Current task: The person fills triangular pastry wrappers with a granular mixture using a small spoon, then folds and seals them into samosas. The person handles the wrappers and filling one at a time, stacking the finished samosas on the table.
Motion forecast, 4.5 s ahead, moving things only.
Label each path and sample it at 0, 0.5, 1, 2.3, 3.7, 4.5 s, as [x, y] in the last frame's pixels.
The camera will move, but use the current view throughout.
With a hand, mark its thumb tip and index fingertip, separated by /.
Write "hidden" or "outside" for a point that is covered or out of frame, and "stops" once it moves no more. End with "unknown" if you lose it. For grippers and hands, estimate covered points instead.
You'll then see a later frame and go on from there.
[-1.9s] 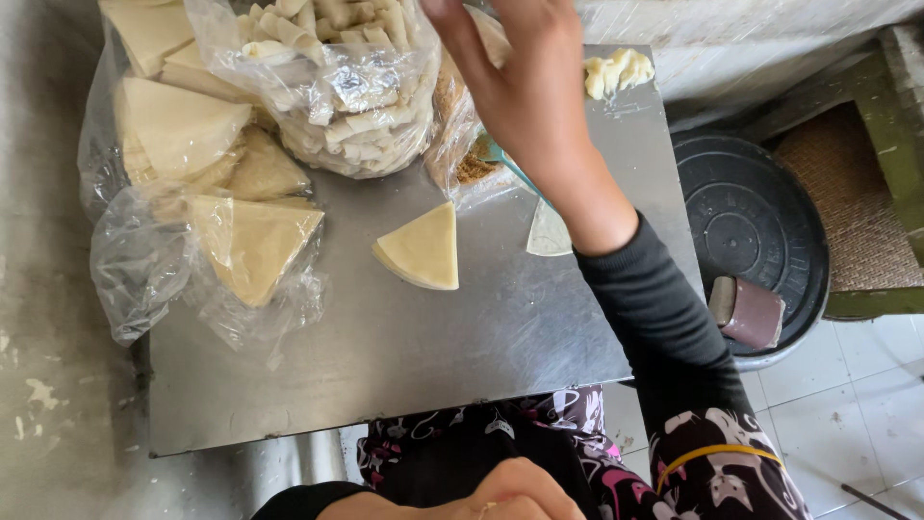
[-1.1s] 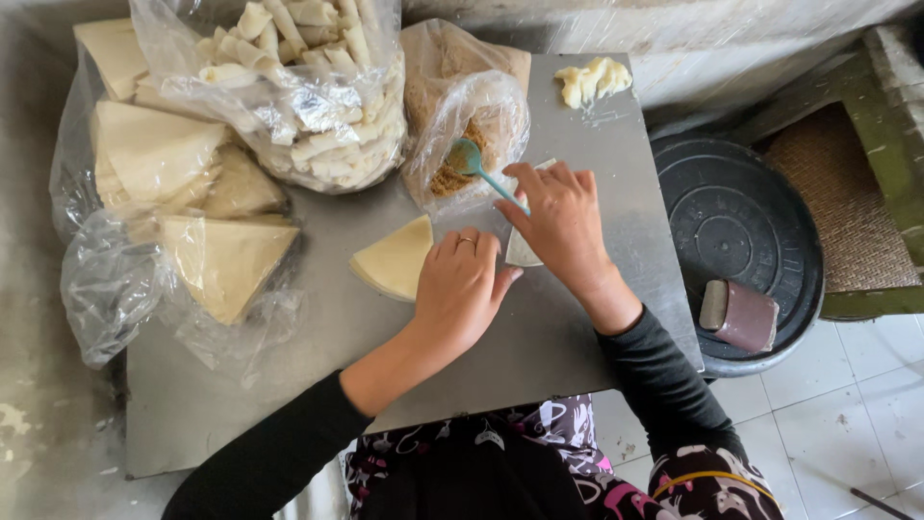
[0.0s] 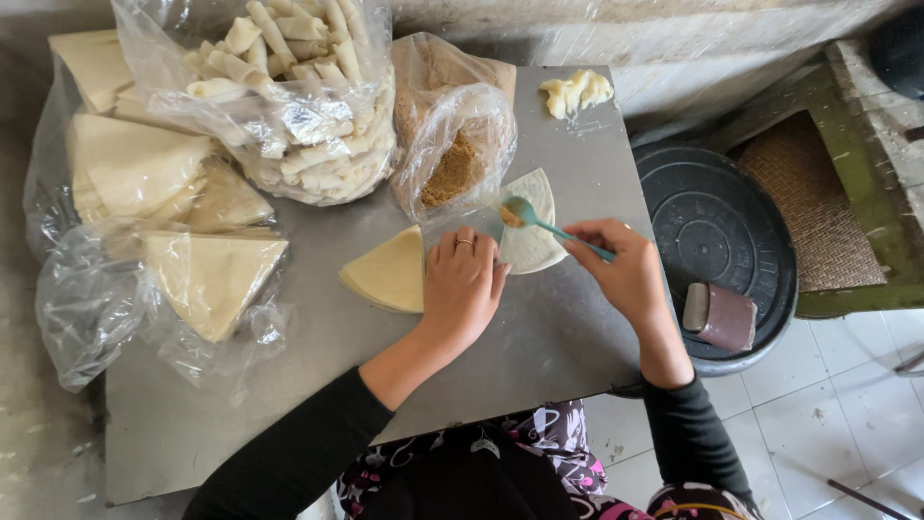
small turquoise plastic spoon: [549, 228] [563, 249] [508, 182] [488, 180] stops
pastry wrapper with filling: [528, 247] [528, 247] [530, 244] [537, 251] [526, 228] [525, 217]
left hand: [506, 269]/[492, 257] [513, 261]/[500, 253] [508, 272]/[504, 240] [517, 263]/[515, 261] [513, 233]/[505, 228] [527, 249]/[520, 230]
right hand: [567, 245]/[572, 227] [585, 266]/[589, 254] [543, 206]/[545, 191] [550, 260]/[556, 245] [543, 234]/[540, 225] [553, 232]/[526, 205]

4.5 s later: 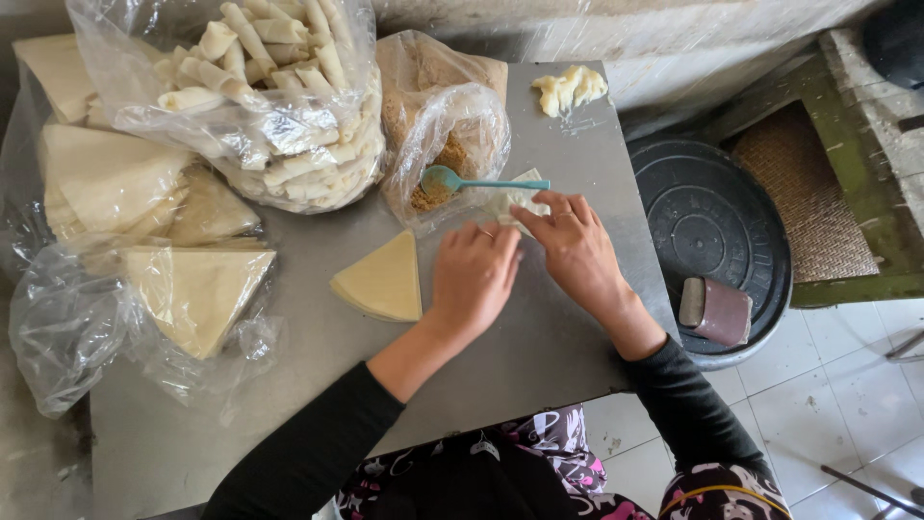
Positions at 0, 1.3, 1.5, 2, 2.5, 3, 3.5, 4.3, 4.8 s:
small stack of triangular wrappers: [384, 279] [384, 279] [384, 279] [360, 264] [486, 245] [490, 243] [486, 248] [459, 247] [462, 248]
thin triangular pastry wrapper: hidden hidden hidden hidden hidden hidden [500, 267] [522, 208] [521, 227]
left hand: [520, 251]/[512, 233] [538, 293]/[533, 284] [554, 340]/[548, 334] [566, 384]/[560, 373] [433, 232]/[486, 216] [427, 231]/[493, 221] [451, 233]/[489, 234] [442, 254]/[448, 232] [439, 254]/[449, 230]
right hand: [546, 233]/[517, 206] [359, 21]/[373, 17] [372, 233]/[364, 226] [382, 274]/[374, 253] [510, 271]/[501, 237] [502, 281]/[495, 264] [507, 260]/[501, 253] [563, 221]/[546, 205] [561, 260]/[523, 242]

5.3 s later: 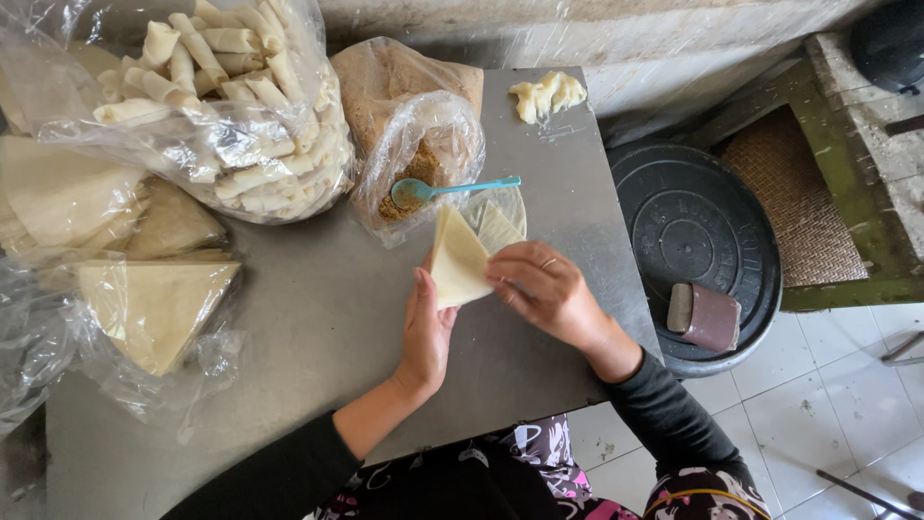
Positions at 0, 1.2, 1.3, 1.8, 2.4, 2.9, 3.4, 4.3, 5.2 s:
small stack of triangular wrappers: [459, 263] [471, 260] [468, 260] [468, 257] [471, 261] [469, 260] [464, 259] [462, 263] [403, 257]
thin triangular pastry wrapper: hidden hidden hidden hidden hidden hidden hidden [490, 272] [499, 251]
left hand: [415, 272]/[444, 245] [432, 280]/[460, 243] [431, 280]/[458, 243] [434, 282]/[461, 243] [493, 294]/[464, 233] [481, 286]/[462, 236] [471, 283]/[467, 273] [470, 281]/[467, 265] [379, 239]/[374, 231]
right hand: [491, 284]/[489, 269] [477, 293]/[475, 275] [480, 288]/[476, 275] [477, 307]/[478, 286] [490, 279]/[491, 273] [493, 268]/[487, 261] [493, 269]/[493, 255] [487, 289]/[488, 255] [527, 257]/[505, 233]

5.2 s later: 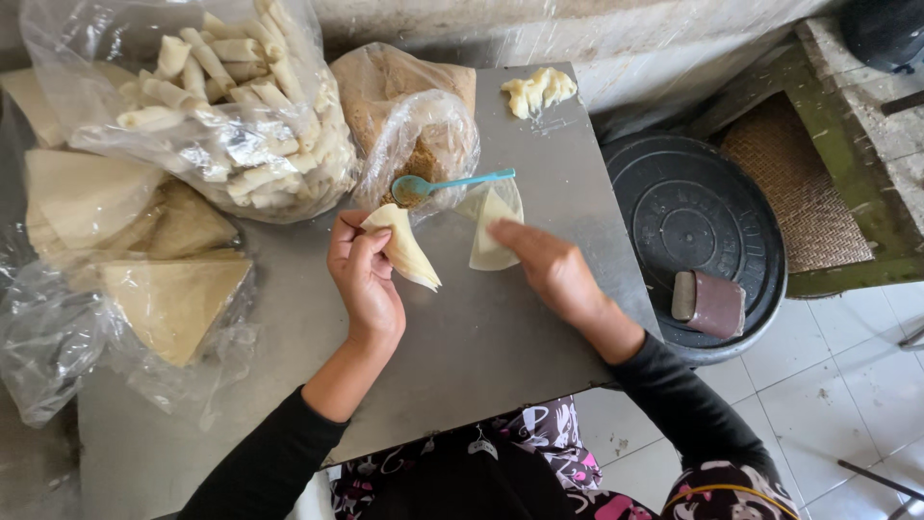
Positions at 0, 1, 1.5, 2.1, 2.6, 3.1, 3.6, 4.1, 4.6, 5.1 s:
small stack of triangular wrappers: [403, 247] [471, 253] [444, 244] [390, 239] [400, 244] [449, 262] [480, 256] [442, 251] [417, 245] [413, 246]
thin triangular pastry wrapper: [495, 238] [477, 258] [466, 271] stops
thin triangular pastry wrapper: hidden hidden [499, 224] [510, 210] [448, 296] [459, 298] stops
thin triangular pastry wrapper: hidden hidden hidden hidden hidden hidden hidden [546, 220] [508, 256] [469, 293]
left hand: [379, 231]/[373, 224] [461, 255]/[458, 240] [410, 229]/[412, 223] [363, 219]/[365, 208] [377, 224]/[378, 210] [438, 244]/[440, 234] [469, 257]/[473, 237] [423, 239]/[427, 230] [384, 225]/[390, 214] [385, 225]/[391, 212]
right hand: [523, 246]/[501, 223] [499, 259]/[486, 233] [539, 212]/[533, 196] [542, 204]/[531, 187] [518, 298]/[486, 270] [501, 277]/[498, 250] [491, 276]/[498, 243] [581, 215]/[572, 203] [545, 234]/[533, 223] [513, 324]/[474, 297]

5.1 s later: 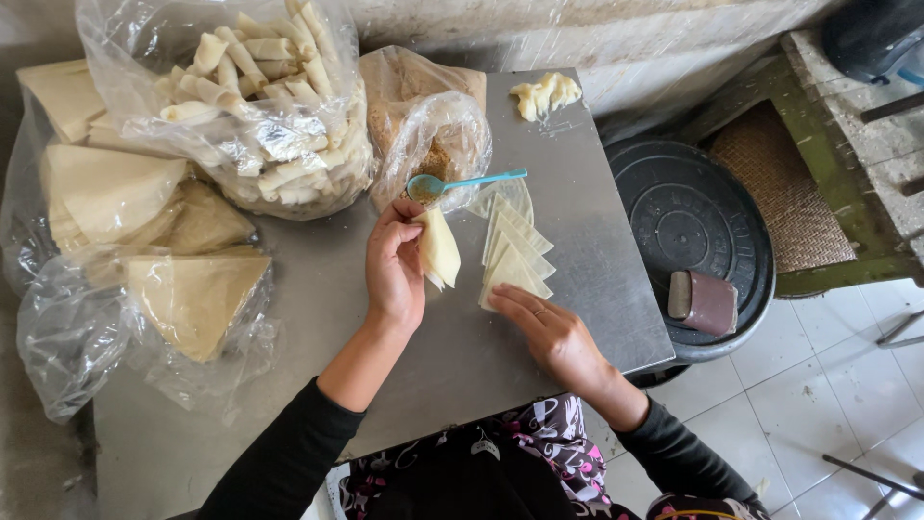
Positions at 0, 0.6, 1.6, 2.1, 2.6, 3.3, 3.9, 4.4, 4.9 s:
small stack of triangular wrappers: [437, 247] [439, 251] [510, 276] [491, 259] [448, 250] [456, 252] [508, 270] [410, 273] [395, 285]
thin triangular pastry wrapper: hidden hidden hidden [582, 233] [507, 309] [511, 319] [514, 328] stops
left hand: [411, 227]/[416, 214] [416, 231]/[420, 219] [510, 270]/[497, 239] [460, 253]/[438, 239] [434, 239]/[410, 229] [443, 244]/[418, 229] [507, 272]/[487, 250] [380, 275]/[360, 257] [370, 273]/[349, 265]
right hand: [534, 323]/[497, 297] [518, 330]/[499, 310] [524, 292]/[531, 265] [617, 227]/[601, 220] [537, 336]/[508, 304] [524, 362]/[498, 328] [535, 284]/[536, 258] [581, 120]/[567, 90] [591, 126]/[539, 104]

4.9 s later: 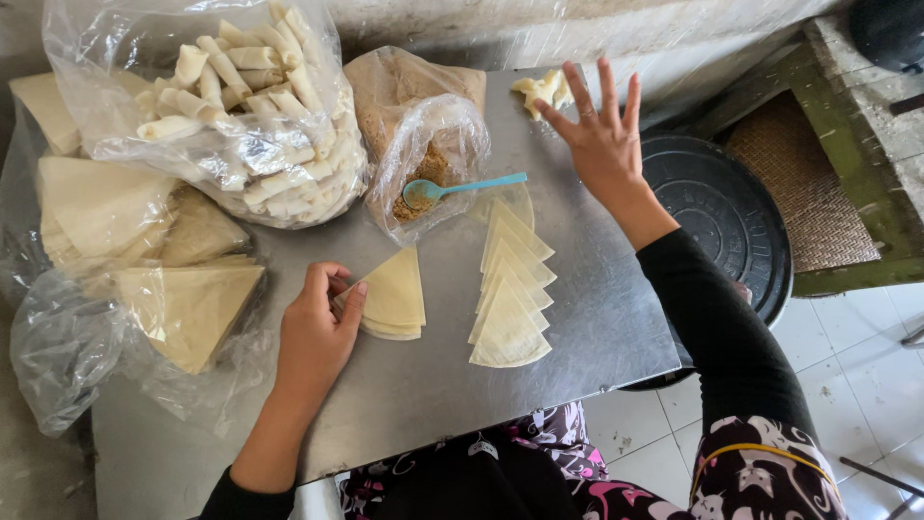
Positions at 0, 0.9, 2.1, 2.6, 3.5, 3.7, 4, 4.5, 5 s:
left hand: [363, 285]/[343, 276] [364, 289]/[348, 282] [369, 292]/[356, 285] [366, 292]/[356, 290] [366, 293]/[359, 291] [367, 294]/[360, 292] [369, 296]/[362, 294] [369, 297]/[360, 294] [501, 329]/[487, 262]
right hand: [593, 128]/[539, 106] [591, 128]/[557, 102] [589, 133]/[550, 119] [591, 134]/[548, 122] [597, 135]/[553, 120] [594, 134]/[555, 123] [592, 136]/[550, 128] [605, 174]/[593, 152] [559, 309]/[515, 304]

